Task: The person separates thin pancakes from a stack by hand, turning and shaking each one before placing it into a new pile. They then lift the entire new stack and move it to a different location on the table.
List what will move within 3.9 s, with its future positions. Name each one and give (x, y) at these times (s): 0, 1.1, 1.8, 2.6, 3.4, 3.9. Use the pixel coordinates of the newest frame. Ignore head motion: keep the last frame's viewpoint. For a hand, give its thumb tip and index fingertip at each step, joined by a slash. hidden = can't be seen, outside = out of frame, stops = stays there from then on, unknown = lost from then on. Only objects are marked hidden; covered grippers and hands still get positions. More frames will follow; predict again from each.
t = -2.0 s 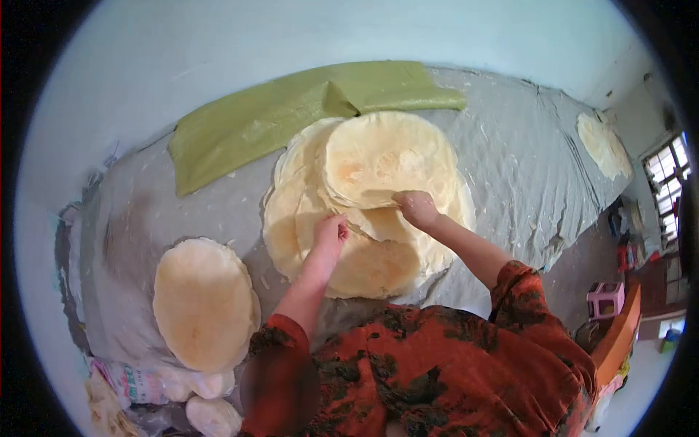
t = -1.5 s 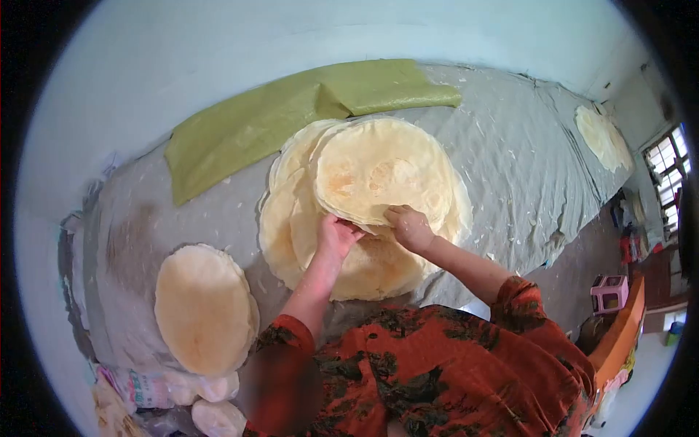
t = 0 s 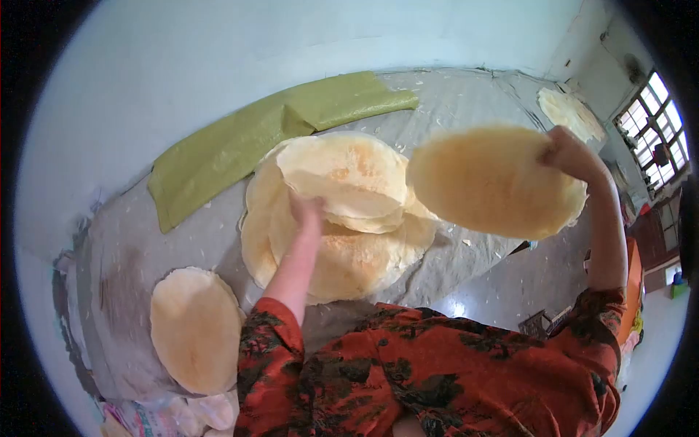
bunch of thin pancakes: (494, 181) (300, 187) (314, 212) (318, 217) (318, 221) (289, 176)
left hand: (320, 197)/(302, 182) (306, 274)/(304, 272) (306, 268)/(307, 261) (299, 291)/(291, 289) (318, 281)/(318, 275) (318, 280)/(318, 270)
right hand: (542, 165)/(545, 152) (347, 219)/(328, 215) (340, 254)/(338, 241) (354, 250)/(351, 251) (351, 264)/(346, 260) (326, 156)/(324, 157)

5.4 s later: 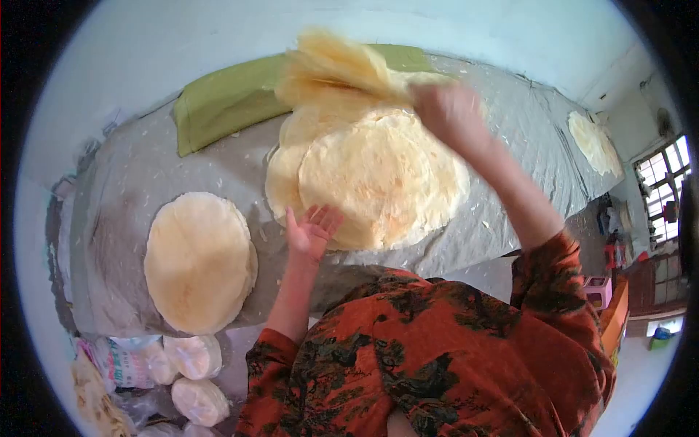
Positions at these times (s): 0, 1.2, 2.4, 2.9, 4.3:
bunch of thin pancakes: (355, 71) (359, 185) (378, 168) (380, 168) (375, 127)
left hand: (291, 208)/(316, 207) (308, 224)/(308, 215) (325, 187)/(321, 174) (317, 175)/(321, 173) (315, 159)/(328, 161)
right hand: (423, 103)/(409, 93) (429, 152)/(408, 160) (435, 174)/(432, 164) (438, 143)/(424, 156) (411, 140)/(403, 136)

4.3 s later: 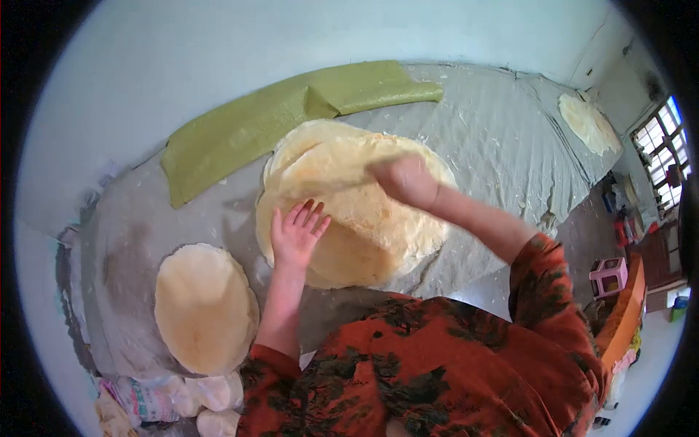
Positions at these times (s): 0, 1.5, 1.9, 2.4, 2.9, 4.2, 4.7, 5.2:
bunch of thin pancakes: (344, 169) (363, 202) (187, 284) (203, 307) stops
bunch of thin pancakes: hidden hidden (345, 213) (345, 213) (345, 213) (345, 213) (345, 213) (360, 217)
left hand: (292, 209)/(306, 207) (309, 233)/(295, 224) (154, 349)/(144, 338) (185, 357)/(180, 356) (250, 360)/(252, 363) (244, 360)/(246, 354) (253, 334)/(225, 323) (315, 270)/(313, 266)
right hand: (383, 177)/(375, 174) (409, 162)/(403, 151) (199, 242)/(195, 224) (214, 276)/(220, 262) (167, 272)/(167, 255) (258, 343)/(257, 339) (331, 314)/(324, 304) (380, 279)/(368, 242)

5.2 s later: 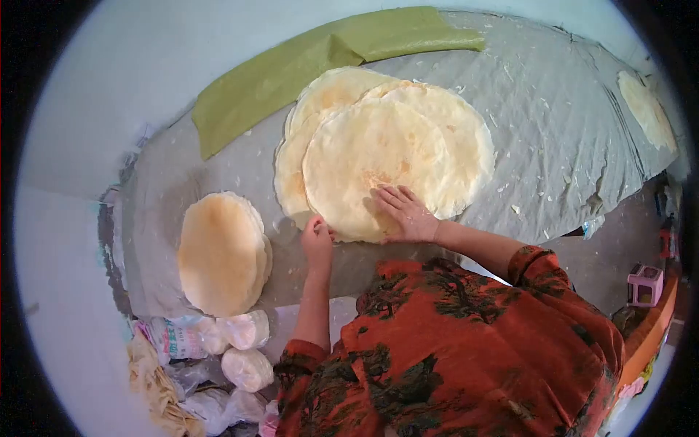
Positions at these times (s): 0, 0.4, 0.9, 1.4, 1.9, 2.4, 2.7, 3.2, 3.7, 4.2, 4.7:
bunch of thin pancakes: (376, 169) (373, 163) (370, 119) (358, 154) (359, 154) (318, 92) (337, 140) (327, 160) (325, 160) (329, 162) (310, 118)
left hand: (323, 222)/(323, 218) (339, 203)/(329, 195) (323, 215)/(306, 210) (329, 213)/(330, 210) (315, 206)/(325, 194) (300, 216)/(289, 216) (295, 216)/(290, 216) (297, 225)/(292, 205) (309, 230)/(294, 202) (312, 214)/(307, 202) (308, 215)/(304, 202)
right hand: (387, 239)/(377, 197) (355, 193)/(361, 180) (326, 85)/(328, 84) (399, 208)/(394, 205) (355, 212)/(357, 196) (340, 146)/(327, 139) (343, 187)/(340, 187) (327, 205)/(327, 202) (322, 211)/(327, 198) (314, 222)/(323, 206) (334, 179)/(323, 175)

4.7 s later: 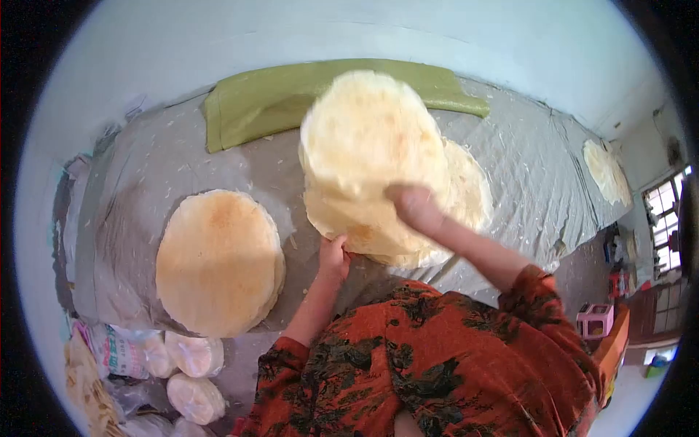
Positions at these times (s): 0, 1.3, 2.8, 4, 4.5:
bunch of thin pancakes: (371, 140) (449, 168) (445, 167) (443, 175) (465, 97)
left hand: (343, 232)/(337, 220) (412, 217)/(411, 218) (415, 197)/(418, 195) (401, 195)/(412, 195) (373, 194)/(395, 199)
right hand: (399, 199)/(387, 194) (458, 212)/(452, 208) (437, 214)/(442, 208) (426, 225)/(434, 213) (497, 111)/(490, 107)

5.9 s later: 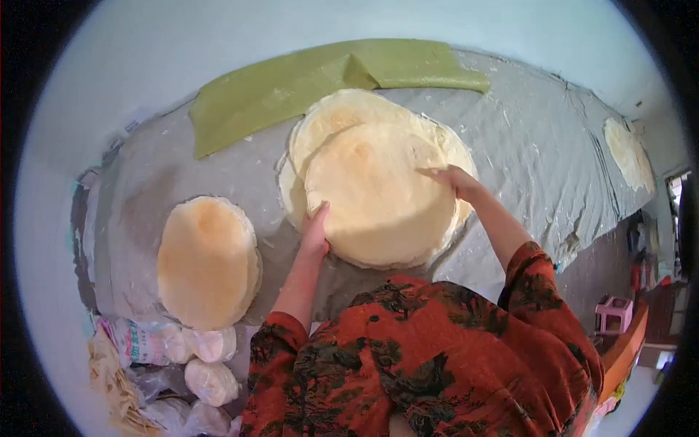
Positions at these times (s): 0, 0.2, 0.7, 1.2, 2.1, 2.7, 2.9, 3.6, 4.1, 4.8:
bunch of thin pancakes: (379, 194) (383, 194) (382, 179) (379, 182) (199, 266) (204, 260) stops
thin round pancake: (349, 118) (349, 118) (349, 118) (349, 118) (349, 118) (349, 118) (349, 118) (362, 141) (343, 128) (367, 16)
thin round pancake: hidden hidden hidden hidden hidden hidden hidden (349, 184) (332, 182) (342, 170)
left hand: (326, 203)/(325, 200) (333, 206)/(324, 199) (355, 214)/(340, 205) (347, 203)/(332, 198) (191, 309)/(184, 310) (193, 293)/(173, 285) (190, 283)/(179, 279) (331, 185)/(333, 186) (295, 177)/(319, 164) (321, 207)/(322, 199)
right hand: (433, 175)/(426, 173) (436, 174)/(431, 166) (451, 165)/(436, 167) (439, 173)/(438, 167) (225, 232)/(231, 209) (227, 251)/(224, 225) (308, 214)/(307, 183) (345, 161)/(346, 162) (340, 159)/(345, 162) (326, 5)/(333, 10)

